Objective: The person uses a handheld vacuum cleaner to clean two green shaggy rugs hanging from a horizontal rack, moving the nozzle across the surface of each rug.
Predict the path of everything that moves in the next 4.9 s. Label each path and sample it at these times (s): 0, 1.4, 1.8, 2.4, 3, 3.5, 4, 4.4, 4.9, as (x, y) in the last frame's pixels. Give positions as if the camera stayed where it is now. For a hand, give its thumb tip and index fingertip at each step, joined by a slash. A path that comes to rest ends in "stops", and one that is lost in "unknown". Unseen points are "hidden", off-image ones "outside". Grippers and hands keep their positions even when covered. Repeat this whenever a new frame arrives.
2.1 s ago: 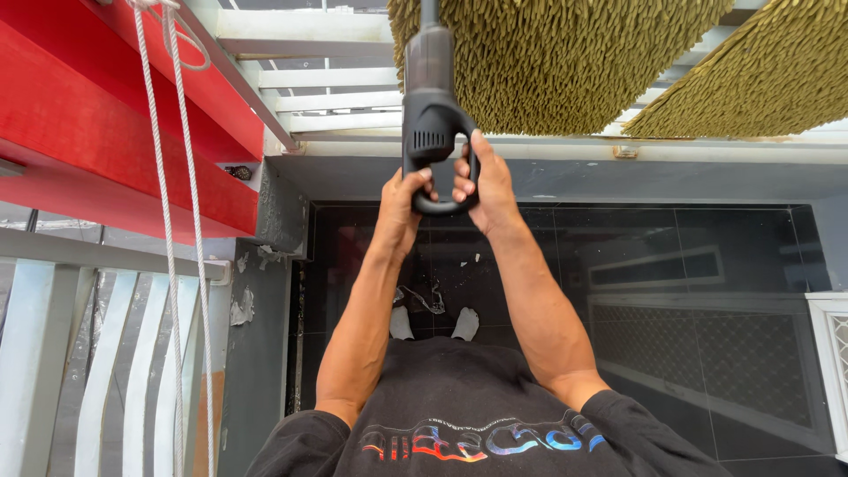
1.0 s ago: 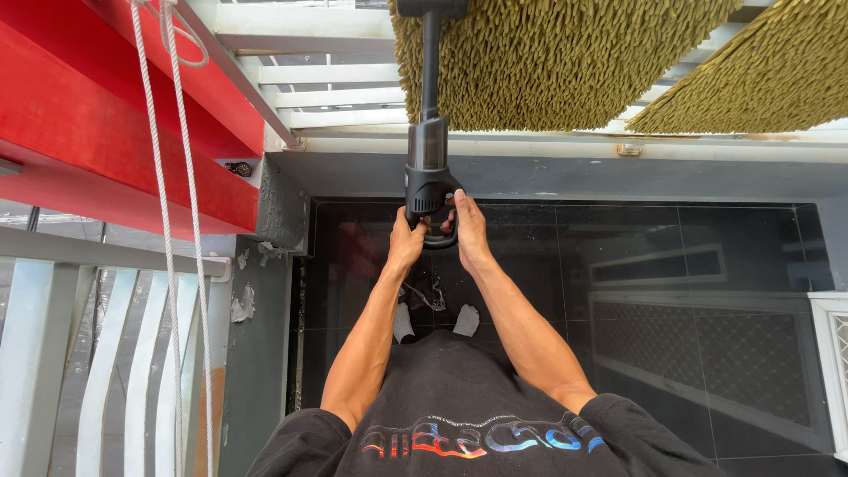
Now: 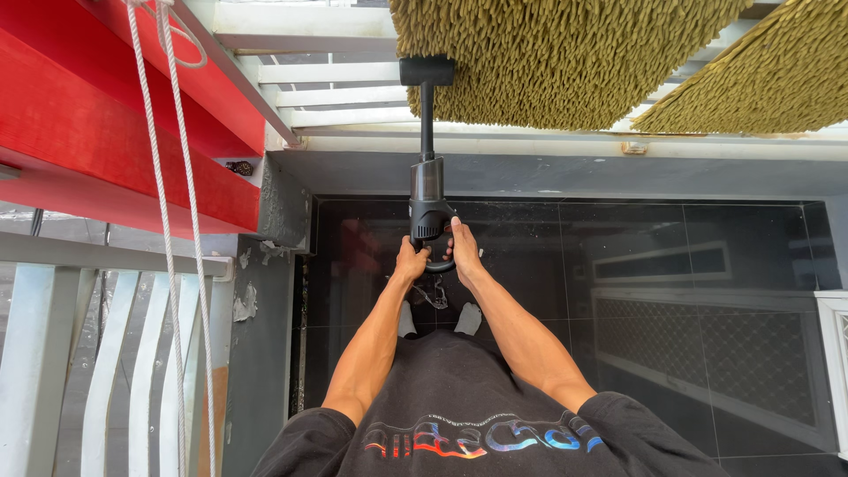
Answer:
black handheld vacuum cleaner: (427, 197) (427, 209) (428, 215) (429, 202) (428, 192) (426, 181) (426, 169) (421, 100) (424, 126)
left hand: (429, 248)/(419, 242) (431, 258)/(415, 250) (432, 257)/(429, 268) (429, 253)/(416, 254) (429, 246)/(422, 245) (429, 231)/(419, 228) (427, 225)/(418, 216) (420, 171)/(410, 169) (427, 185)/(426, 184)
right hand: (456, 218)/(445, 231) (454, 227)/(448, 248) (453, 226)/(446, 248) (451, 224)/(450, 244) (455, 217)/(454, 235) (456, 207)/(454, 218) (457, 195)/(456, 208) (459, 131)/(446, 153) (460, 155)/(450, 174)

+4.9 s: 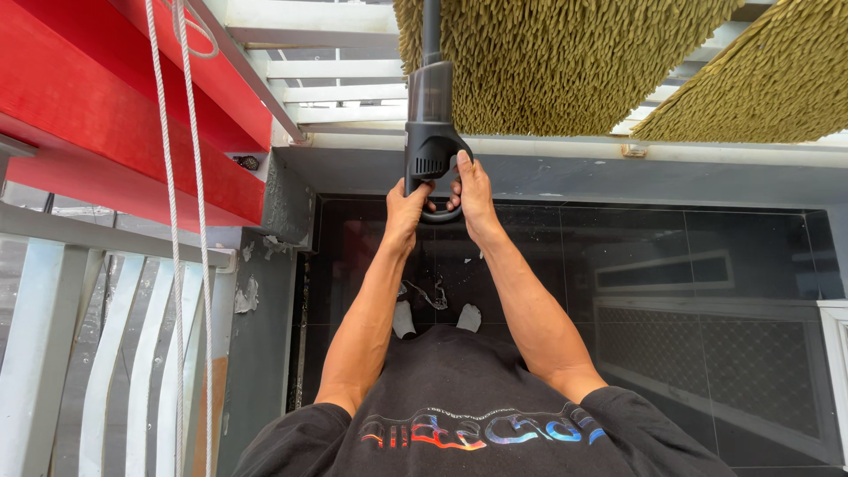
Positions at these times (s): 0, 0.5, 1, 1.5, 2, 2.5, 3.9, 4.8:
black handheld vacuum cleaner: (429, 125) (426, 169) (428, 188) (431, 199) (433, 204) (436, 208) (435, 193) (442, 165)
left hand: (431, 182)/(430, 182) (428, 213)/(422, 215) (431, 234)/(421, 233) (434, 249)/(424, 245) (436, 253)/(426, 250) (437, 254)/(428, 256) (436, 243)/(427, 246) (441, 217)/(429, 210)
right hand: (464, 153)/(454, 172) (454, 191)/(447, 204) (454, 209)/(450, 223) (456, 222)/(454, 235) (458, 226)/(456, 242) (461, 226)/(459, 246) (463, 218)/(466, 240) (473, 192)/(470, 203)

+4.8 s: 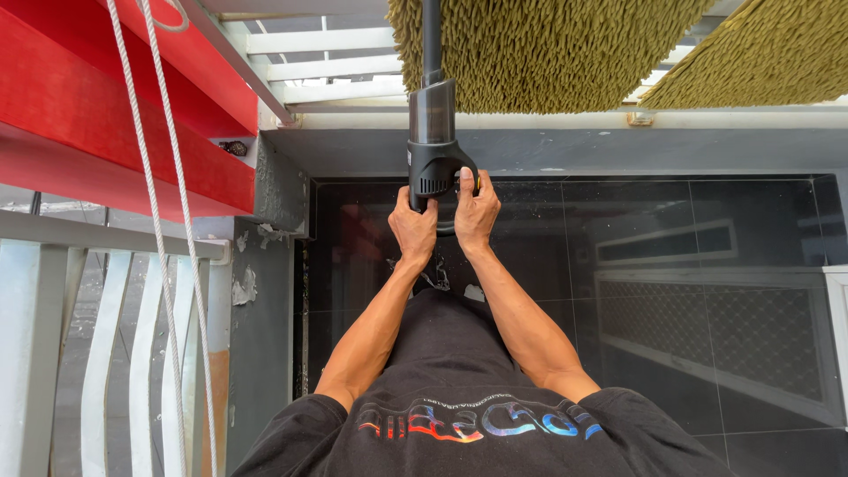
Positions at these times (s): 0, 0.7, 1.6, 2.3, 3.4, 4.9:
black handheld vacuum cleaner: (432, 142) (435, 34) (453, 105) (444, 160) (447, 173) (460, 127)
left hand: (433, 196)/(420, 190) (427, 106)/(426, 110) (452, 176)/(450, 179) (444, 208)/(440, 209) (447, 225)/(442, 225) (453, 184)/(449, 185)
right hand: (465, 168)/(462, 180) (487, 65)/(469, 86) (494, 139)/(479, 161) (471, 184)/(461, 203) (475, 197)/(476, 191) (493, 158)/(491, 144)

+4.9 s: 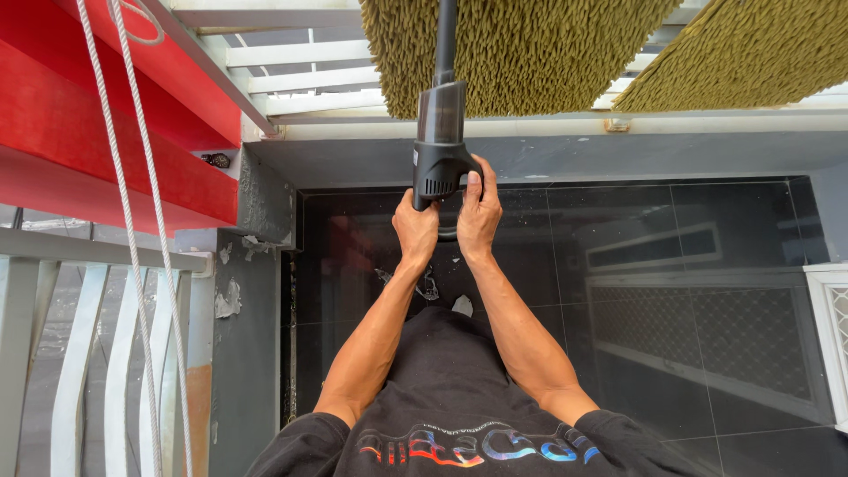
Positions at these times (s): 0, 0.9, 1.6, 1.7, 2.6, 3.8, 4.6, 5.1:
black handheld vacuum cleaner: (440, 143) (442, 105) (439, 161) (440, 165) (438, 188) (453, 181) (460, 141) (465, 79)
left hand: (435, 199)/(431, 200) (441, 169)/(442, 167) (438, 208)/(430, 207) (439, 211)/(430, 211) (440, 241)/(429, 235) (449, 234)/(438, 230) (453, 199)/(441, 185) (455, 156)/(452, 151)
right hand: (472, 174)/(471, 159) (480, 137)/(476, 123) (467, 185)/(461, 193) (468, 190)/(461, 198) (466, 212)/(464, 223) (483, 208)/(476, 220) (495, 172)/(483, 175) (514, 126)/(492, 130)

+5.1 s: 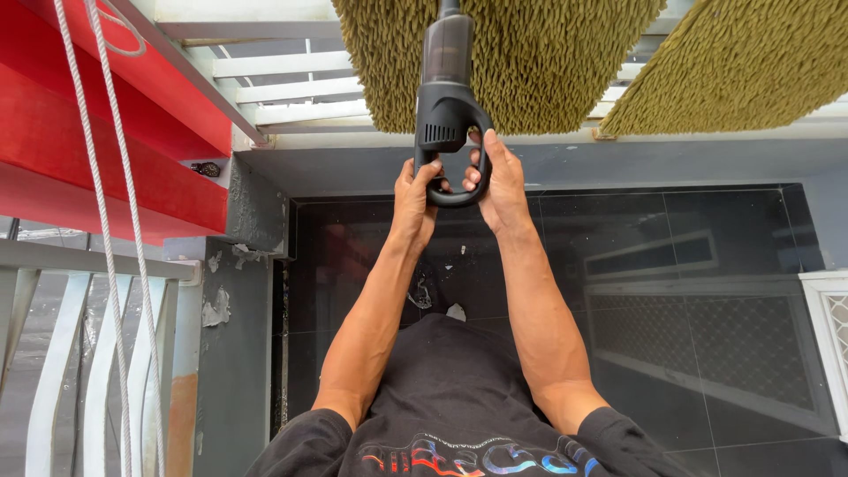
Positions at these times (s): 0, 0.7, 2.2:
black handheld vacuum cleaner: (445, 87) (441, 159) (440, 198)
left hand: (437, 163)/(435, 158) (439, 208)/(431, 212) (439, 250)/(431, 248)
right hand: (495, 133)/(474, 137) (472, 192)/(456, 200) (466, 222)/(459, 240)

